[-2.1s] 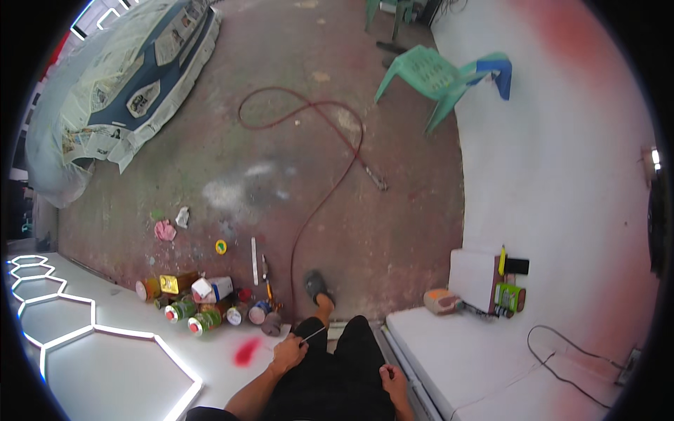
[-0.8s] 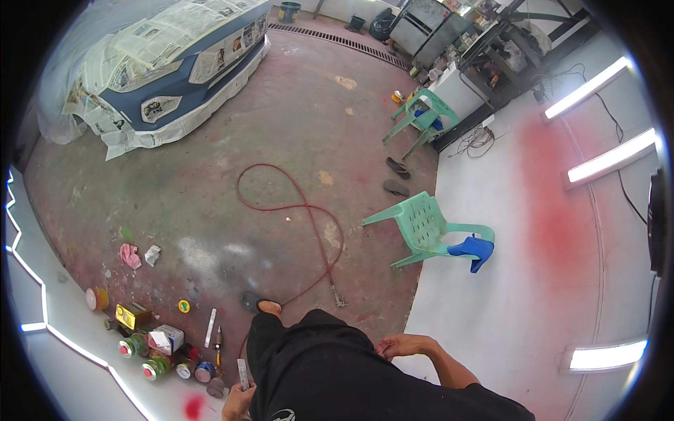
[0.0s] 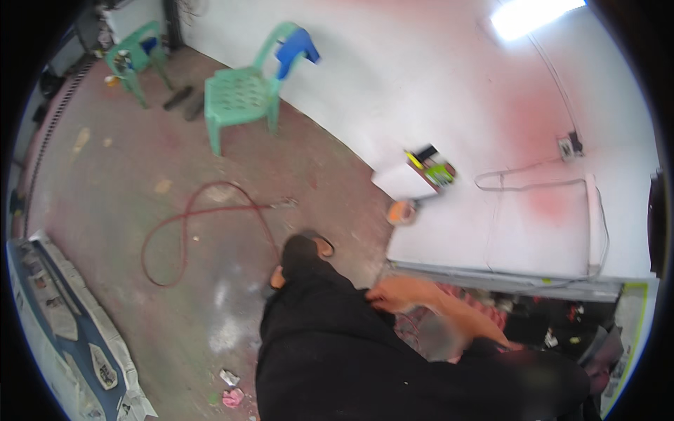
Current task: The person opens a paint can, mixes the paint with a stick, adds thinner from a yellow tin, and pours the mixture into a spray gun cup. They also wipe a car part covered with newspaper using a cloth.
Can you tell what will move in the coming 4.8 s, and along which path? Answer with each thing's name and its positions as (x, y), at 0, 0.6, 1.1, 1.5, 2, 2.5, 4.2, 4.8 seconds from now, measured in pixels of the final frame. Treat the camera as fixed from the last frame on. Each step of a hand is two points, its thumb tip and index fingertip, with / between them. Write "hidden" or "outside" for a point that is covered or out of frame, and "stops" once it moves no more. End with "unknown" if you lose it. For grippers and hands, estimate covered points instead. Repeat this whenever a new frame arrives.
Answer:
flat metal mixing stick: hidden hidden (254, 353) (274, 334) (302, 325) (287, 348) (267, 357) (266, 356)
strip of yellow tape: (273, 354) (273, 354) (273, 354) (273, 354) (273, 354) (273, 354) (261, 356) (255, 357)
left hand: (243, 380)/(246, 383) (217, 380)/(222, 381) (244, 340)/(250, 341) (273, 327)/(278, 324) (295, 317)/(296, 310) (279, 350)/(274, 343) (266, 359)/(267, 360) (264, 360)/(266, 356)
right hand: (375, 307)/(375, 303) (361, 200)/(369, 199) (242, 172)/(241, 164) (185, 296)/(183, 288) (214, 348)/(212, 341) (242, 371)/(238, 364) (263, 359)/(264, 361) (254, 363)/(254, 360)

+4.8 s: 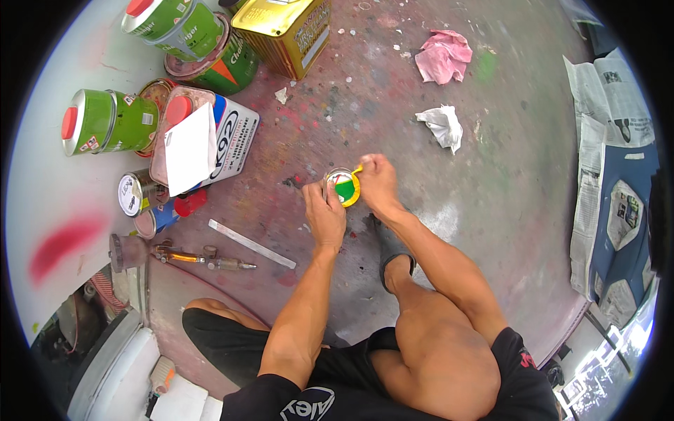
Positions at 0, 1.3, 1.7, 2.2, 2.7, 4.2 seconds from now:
flat metal mixing stick: (324, 196) (271, 205) (305, 163) (321, 168) (369, 226) (310, 213)
small paint can: (341, 187) (339, 194) (339, 196) (334, 188) (330, 180) (330, 180)
round paint can lid with green top: (342, 188) (339, 193) (340, 197) (335, 189) (330, 181) (330, 181)
strip of yellow tape: (357, 184) (295, 199) (336, 187) (353, 186) (400, 198) (373, 118)
left hand: (332, 182)/(325, 187) (290, 192)/(290, 189) (322, 148)/(323, 143) (343, 153)/(350, 160) (384, 216)/(378, 202) (307, 204)/(309, 201)
right hand: (361, 159)/(359, 163) (352, 210)/(340, 171) (350, 210)/(338, 176) (366, 197)/(366, 147) (409, 200)/(395, 189) (372, 104)/(380, 106)

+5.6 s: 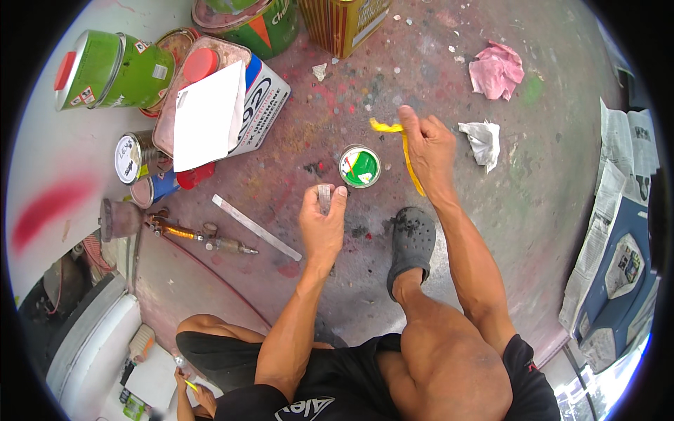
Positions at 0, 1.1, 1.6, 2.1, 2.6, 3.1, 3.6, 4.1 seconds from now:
flat metal mixing stick: (324, 205) (334, 181) (339, 189) (338, 187) (339, 185) (340, 208) (339, 185) (344, 179)
strip of yellow tape: (403, 142) (364, 100) stops
left hand: (340, 187)/(334, 192) (335, 180)/(334, 170) (340, 188)/(343, 182) (339, 185)/(346, 185) (343, 182)/(350, 186) (344, 183)/(352, 191) (341, 181)/(347, 191) (344, 178)/(350, 182)
right hand: (397, 120)/(406, 129) (370, 182)/(363, 141) (360, 192)/(358, 146) stops

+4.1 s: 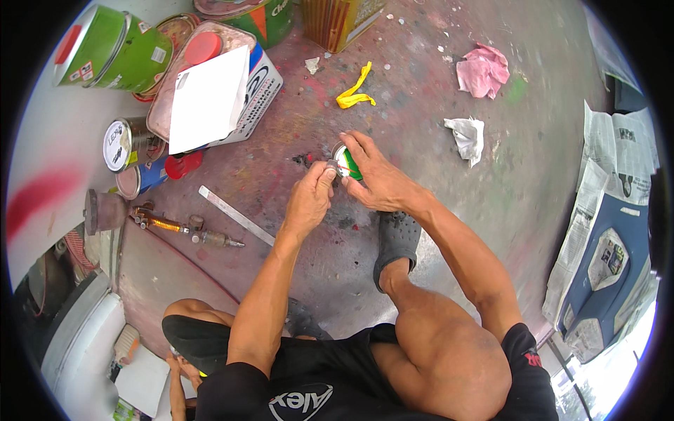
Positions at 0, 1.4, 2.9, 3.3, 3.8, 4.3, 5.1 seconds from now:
flat metal mixing stick: (330, 171) (340, 204) (360, 179) (360, 177) (388, 165) (380, 159) (368, 179)
round paint can lid with green top: (350, 162) (370, 163) (365, 167) (367, 165) (382, 154) (378, 153) (361, 165)
left hand: (331, 170)/(335, 174) (339, 227)/(333, 211) (361, 225)/(350, 199) (359, 223)/(349, 197) (387, 215)/(375, 192) (377, 213)/(366, 192) (362, 225)/(351, 199)
right hand: (347, 182)/(343, 136) (389, 164)/(387, 162) (383, 170)/(380, 171) (383, 168)/(380, 168) (407, 154)/(403, 152) (400, 151)/(398, 150) (380, 165)/(377, 165)

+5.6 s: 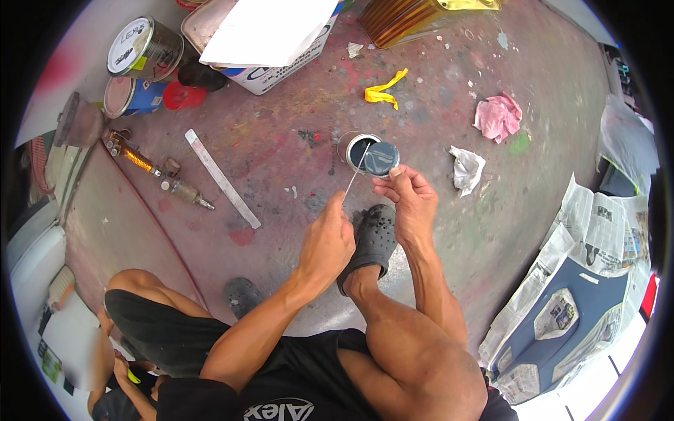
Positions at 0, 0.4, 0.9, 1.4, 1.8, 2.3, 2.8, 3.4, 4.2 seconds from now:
flat metal mixing stick: (355, 175) (353, 176) (344, 178) (315, 160) (296, 146) (306, 141) (306, 144) (307, 146) (288, 165)
small paint can: (360, 152) (360, 152) (360, 152) (336, 143) (320, 136) stops
round paint can lid with green top: (381, 159) (383, 91) (346, 52) stops
yellow rectangular thinner tin: (421, 19) (421, 19) (421, 19) (421, 19) (421, 19) (421, 19) (439, 26) (449, 33) (426, 138)
left hand: (341, 217)/(338, 191) (347, 204)/(343, 182) (361, 182)/(350, 162) (327, 151)/(319, 144) (306, 137)/(298, 133) (312, 136)/(308, 133) (324, 138)/(320, 129) (314, 137)/(310, 133) (292, 161)/(287, 150)
right hand: (396, 166)/(391, 165) (398, 101)/(390, 100) (383, 99)/(381, 78) (326, 168)/(333, 123) (320, 158)/(325, 115) (485, 11)/outside (476, 35)/(479, 2) (449, 59)/(476, 44) (426, 184)/(481, 131)

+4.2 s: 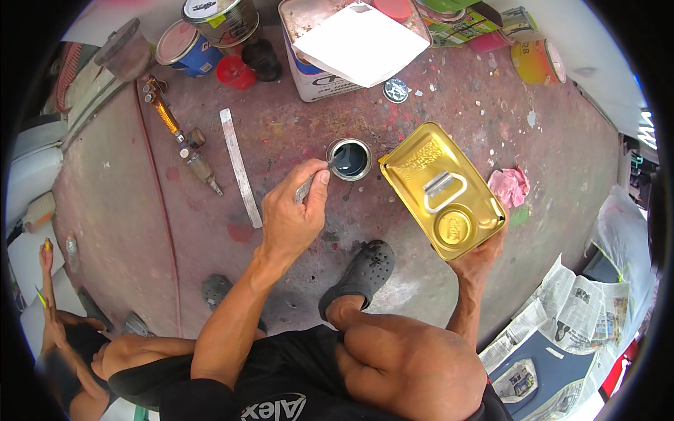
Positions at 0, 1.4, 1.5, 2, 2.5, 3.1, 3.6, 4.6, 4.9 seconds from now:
yellow rectangular thinner tin: (444, 192) (421, 189) (422, 189) (424, 186) (427, 187) (425, 182) (429, 186) (434, 191) (434, 190)
left hand: (323, 175)/(320, 163) (332, 167)/(327, 161) (333, 165)/(329, 160) (336, 162)/(332, 157) (334, 160)/(331, 156) (338, 157)/(333, 153) (345, 158)/(343, 154) (334, 158)/(331, 155) (334, 158)/(331, 157)
right hand: (432, 232)/(494, 197) (415, 224)/(472, 187) (416, 225)/(473, 187) (418, 221)/(473, 184) (422, 221)/(475, 184) (428, 221)/(479, 182) (455, 215)/(493, 182) (429, 227)/(488, 187) (431, 227)/(487, 187)

